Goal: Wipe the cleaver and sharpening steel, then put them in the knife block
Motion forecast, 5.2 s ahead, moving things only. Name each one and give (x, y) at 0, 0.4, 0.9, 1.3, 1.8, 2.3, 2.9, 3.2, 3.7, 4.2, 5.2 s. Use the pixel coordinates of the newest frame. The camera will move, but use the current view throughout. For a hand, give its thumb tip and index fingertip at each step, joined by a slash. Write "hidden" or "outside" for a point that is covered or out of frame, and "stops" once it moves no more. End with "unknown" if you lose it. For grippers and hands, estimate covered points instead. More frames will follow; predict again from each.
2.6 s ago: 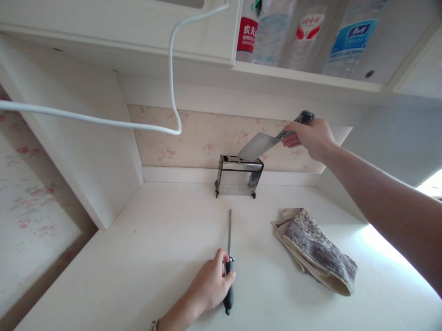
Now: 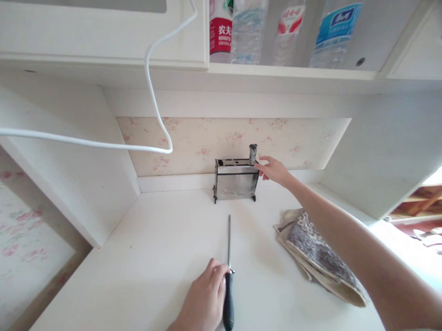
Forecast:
black-handled sharpening steel: (229, 271) (228, 269) (250, 197) (256, 132) (248, 131) (243, 124) (238, 126) (242, 127) (248, 130) (242, 154) (288, 161)
left hand: (222, 280)/(232, 276) (235, 295)/(236, 300) (254, 202)/(252, 196) (247, 121)/(239, 118) (241, 122)/(234, 118) (238, 114)/(232, 113) (232, 115)/(227, 114) unknown
right hand: (256, 165)/(258, 161) (272, 214)/(269, 212) (273, 220)/(269, 221) stops

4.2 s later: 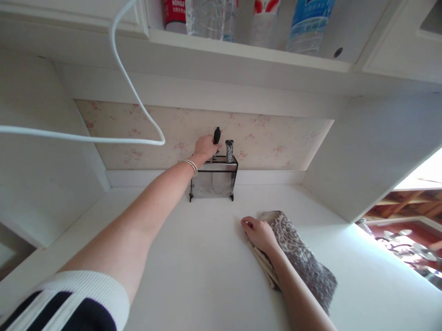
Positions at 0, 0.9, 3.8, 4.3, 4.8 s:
black-handled sharpening steel: (215, 150) (263, 160) stops
left hand: (221, 145)/(216, 146) (190, 156)/(191, 161) unknown
right hand: (244, 222)/(241, 224) (243, 223)/(241, 224) (188, 266)/(185, 269) (188, 268)/(184, 271) (187, 271)/(184, 276)

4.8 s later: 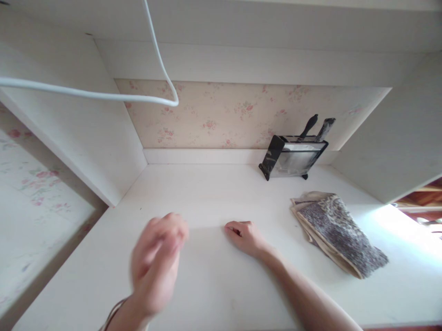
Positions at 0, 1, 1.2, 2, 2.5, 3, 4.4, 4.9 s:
left hand: (210, 215)/(211, 219) (227, 223)/(212, 232) (227, 223)/(212, 232) (225, 222)/(210, 230) stops

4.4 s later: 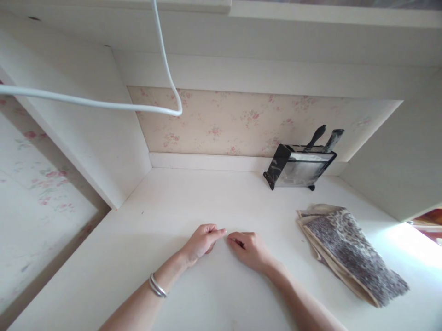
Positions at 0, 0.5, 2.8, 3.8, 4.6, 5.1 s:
cleaver with mottled dark handle: (331, 143) (331, 143) (331, 143) (331, 143) (331, 143) (243, 140)
black-handled sharpening steel: (311, 144) (311, 144) (311, 144) (228, 127) (168, 177) (141, 261)
steel knife block with black frame: (300, 168) (300, 168) (251, 172) (223, 174) stops
left hand: (226, 230)/(212, 239) (226, 230)/(213, 239) (229, 227)/(216, 234) (236, 112)/(231, 116) (164, 204)/(176, 195) (118, 296)/(146, 285)
right hand: (232, 240)/(227, 244) (232, 241)/(227, 244) (279, 161)/(277, 162) (251, 164)/(250, 165) (244, 156)/(249, 143) (239, 144)/(241, 142)

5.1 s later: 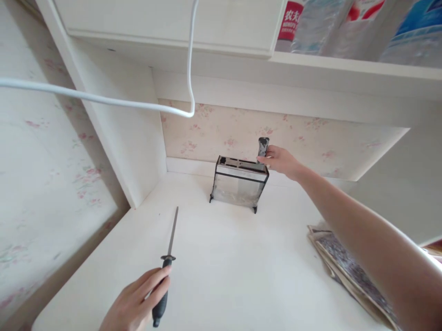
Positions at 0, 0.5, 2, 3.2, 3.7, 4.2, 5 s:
cleaver with mottled dark handle: (262, 154) (274, 135) (180, 242) stops
black-handled sharpening steel: (168, 258) (159, 260) (151, 254) stops
steel knife block with black frame: (238, 185) (238, 185) (238, 185) (215, 172) (190, 169) (193, 167) (193, 167)
gray-brown patterned towel: (349, 271) (349, 271) (349, 271) (349, 271) (349, 271) (349, 271) (282, 259)
left hand: (145, 290)/(170, 282) (146, 294)/(157, 280) (145, 289)/(150, 266) (194, 156)/(198, 155) (165, 157)/(169, 156) (170, 157)/(173, 154) (155, 211)/(154, 206)
right hand: (258, 157)/(260, 155) (289, 120)/(293, 111) (182, 283)/(178, 279) unknown

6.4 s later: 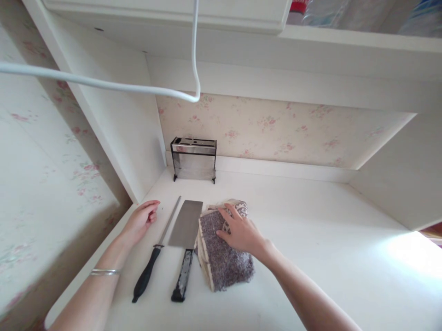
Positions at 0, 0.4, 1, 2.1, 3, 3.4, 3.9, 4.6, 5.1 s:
gray-brown patterned towel: (226, 245) (226, 243) (230, 230) (229, 232) (216, 235) stops
right hand: (219, 230)/(219, 207) (226, 220)/(228, 218) (238, 210)/(238, 192) (225, 264)/(217, 236) (203, 258)/(205, 221) (221, 237)/(217, 221) (294, 224)/(288, 228) (283, 230)/(278, 231) (283, 230)/(278, 231)

